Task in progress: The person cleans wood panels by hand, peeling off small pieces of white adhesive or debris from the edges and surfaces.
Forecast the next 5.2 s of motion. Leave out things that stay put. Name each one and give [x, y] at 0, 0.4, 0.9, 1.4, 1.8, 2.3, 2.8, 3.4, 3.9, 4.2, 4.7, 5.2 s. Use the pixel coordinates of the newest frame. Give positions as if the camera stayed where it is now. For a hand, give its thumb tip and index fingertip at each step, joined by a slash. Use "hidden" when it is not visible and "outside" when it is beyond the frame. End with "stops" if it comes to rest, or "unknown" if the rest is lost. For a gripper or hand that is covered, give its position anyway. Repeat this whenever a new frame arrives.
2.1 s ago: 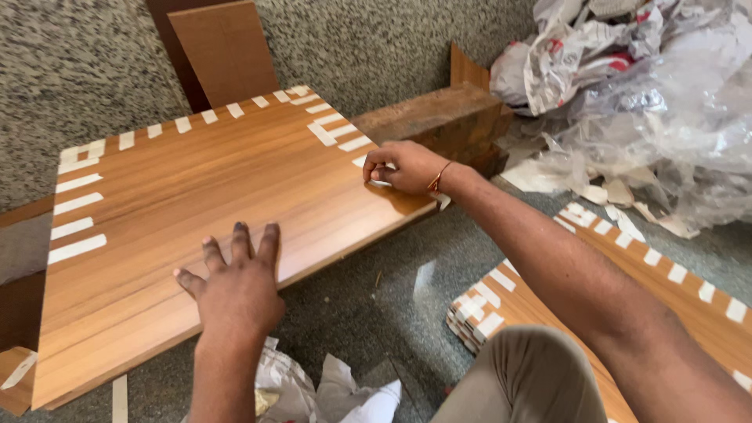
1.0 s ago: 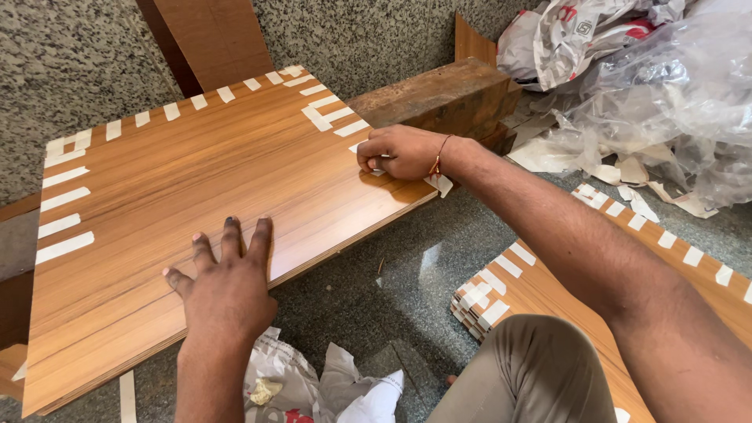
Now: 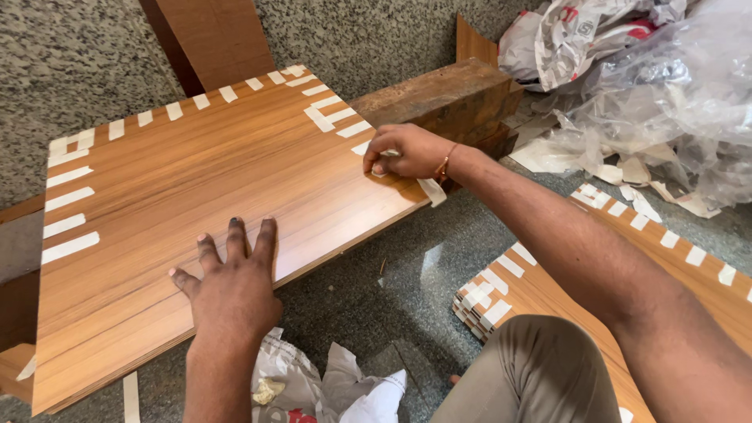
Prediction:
crumpled wad of masking tape: [388, 156] [382, 165] [389, 155] [383, 164] [392, 159] [414, 160] [360, 279] [406, 176] [403, 172] [404, 172] [402, 170] [400, 167]
left hand: [238, 294]/[267, 217] [237, 294]/[265, 215] [234, 292]/[267, 217] [242, 294]/[269, 216] [249, 292]/[271, 216] [244, 293]/[266, 218] [259, 297]/[270, 214] [239, 290]/[263, 215] [238, 288]/[268, 214] [241, 289]/[270, 212] [250, 293]/[269, 211] [242, 290]/[268, 214]
right hand: [375, 171]/[369, 170] [372, 165]/[366, 166] [380, 173]/[376, 171] [381, 171]/[372, 171] [378, 173]/[367, 169] [397, 135]/[394, 141] [347, 241]/[341, 246] [361, 145]/[354, 145] [352, 151]/[352, 147] [356, 150]/[357, 149] [361, 148]/[354, 148] [359, 149]/[351, 146]

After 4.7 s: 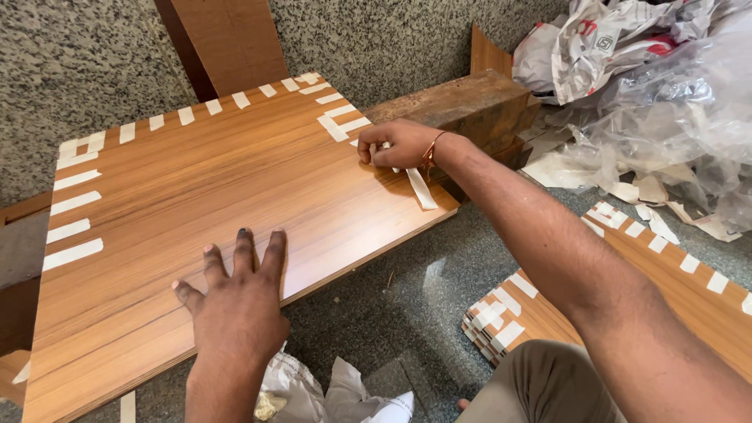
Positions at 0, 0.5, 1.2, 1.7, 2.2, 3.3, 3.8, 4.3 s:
crumpled wad of masking tape: [417, 184] [415, 181] [415, 182] [440, 154] [320, 304] hidden hidden [385, 282]
left hand: [253, 314]/[276, 226] [245, 310]/[276, 229] [241, 308]/[279, 229] [248, 313]/[276, 226] [289, 320]/[279, 234] [209, 402]/[232, 392] [195, 390]/[214, 379] [278, 380]/[271, 359]
right hand: [375, 160]/[367, 160] [373, 161]/[364, 158] [373, 161]/[368, 162] [430, 151]/[423, 151] [342, 287]/[328, 293] outside outside [438, 251]/[425, 251]

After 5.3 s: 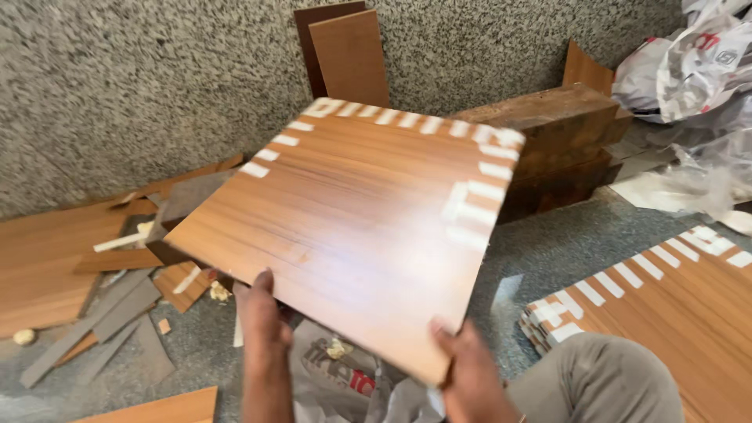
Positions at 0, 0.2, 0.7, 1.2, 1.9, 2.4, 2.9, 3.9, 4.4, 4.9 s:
wood panel with taped edges: [364, 217] [363, 220] [329, 183] [306, 186] [311, 189] [309, 190] [311, 191] [310, 190] [302, 194] [300, 192]
small bunch of white tape strips: hidden hidden [384, 223] [384, 223] [384, 223] [387, 220] [389, 217] [358, 271] [364, 234] [369, 200]
left hand: [267, 270]/[252, 261] [241, 239]/[251, 231] [157, 305]/[217, 276] [225, 250]/[253, 237] [232, 255]/[260, 238] [232, 255]/[261, 239] [236, 255]/[265, 240] [224, 259]/[261, 237] [215, 264]/[256, 239] [215, 263]/[255, 240]
right hand: [434, 318]/[430, 313] [357, 334]/[355, 316] [216, 279]/[209, 306] [379, 194]/[380, 193] [376, 201]/[385, 204] [385, 205]/[389, 205] [389, 202]/[392, 209] [345, 253]/[353, 255] [352, 207]/[354, 210] [350, 205]/[353, 210]

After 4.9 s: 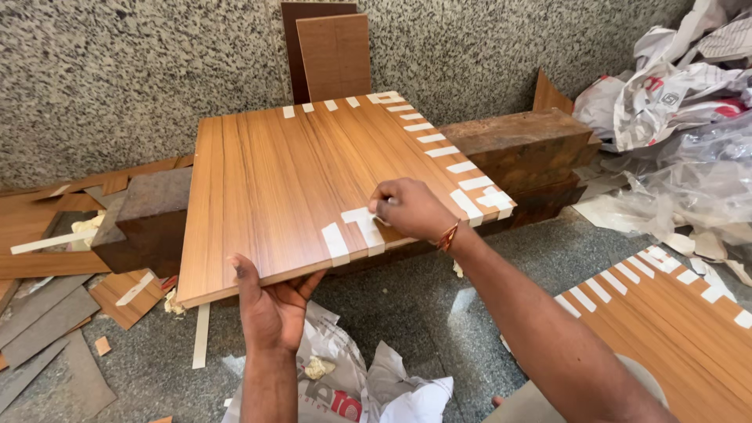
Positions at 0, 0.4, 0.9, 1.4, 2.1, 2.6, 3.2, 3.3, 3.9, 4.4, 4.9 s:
small bunch of white tape strips: [389, 203] [371, 238] [372, 233] [374, 228] [380, 223] [384, 216] [379, 226] [386, 223] [377, 278] [374, 297] hidden
right hand: [373, 207]/[374, 212] [367, 222]/[376, 228] [368, 213]/[373, 214] [365, 216]/[362, 217] [373, 216]/[362, 217] [371, 226]/[369, 221] [373, 219]/[369, 211] [366, 235]/[369, 229] [379, 283]/[378, 278] [347, 305]/[356, 302] [327, 220]/[337, 221]

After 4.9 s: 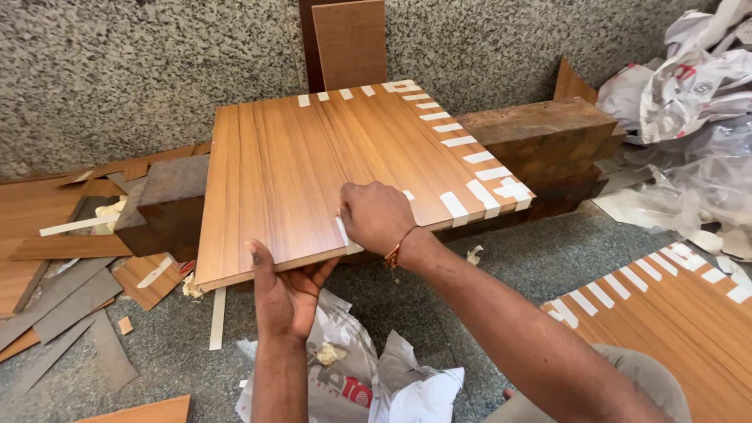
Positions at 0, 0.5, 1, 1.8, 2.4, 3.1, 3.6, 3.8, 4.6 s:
small bunch of white tape strips: hidden hidden hidden hidden hidden hidden [360, 223] [366, 215] [361, 257]
right hand: [341, 208]/[350, 209] [348, 211]/[351, 211] [346, 205]/[349, 206] [351, 205]/[353, 207] [352, 213]/[354, 207] [346, 209]/[348, 207] [354, 209]/[356, 214] [358, 196]/[359, 202] [372, 275]/[365, 268]

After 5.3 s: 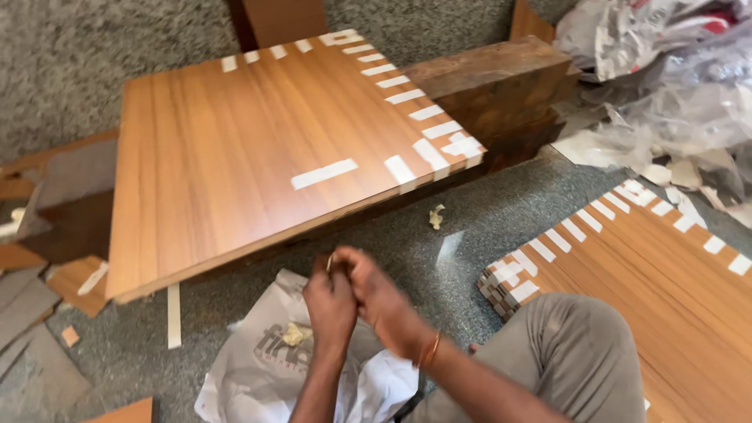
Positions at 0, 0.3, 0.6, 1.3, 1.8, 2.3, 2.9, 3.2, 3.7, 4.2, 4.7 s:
small bunch of white tape strips: [331, 262] [266, 311] [296, 272] [256, 203] [258, 205] [256, 209] [248, 207] [254, 209] [381, 241] [380, 256] [257, 303]
white tape strip: [399, 170] [399, 170] [399, 170] [399, 170] [399, 170] [395, 175] [412, 211] [392, 265] [400, 277] hidden hidden
left hand: [348, 272]/[344, 263] [266, 273]/[273, 258] [319, 259]/[320, 261] [275, 243]/[278, 187] [264, 245]/[275, 190] [268, 248]/[273, 192] [261, 242]/[271, 194] [293, 241]/[286, 201] [381, 241]/[385, 231] [383, 255]/[384, 253] [345, 249]/[346, 243]
right hand: [359, 266]/[335, 250] [355, 342]/[337, 315] [422, 208]/[421, 198] [401, 146]/[402, 152] [400, 152]/[401, 156] [393, 159]/[396, 159] [427, 230]/[429, 228] [400, 273]/[395, 272] [409, 275]/[381, 249] [439, 254]/[393, 225] [404, 289]/[386, 273]

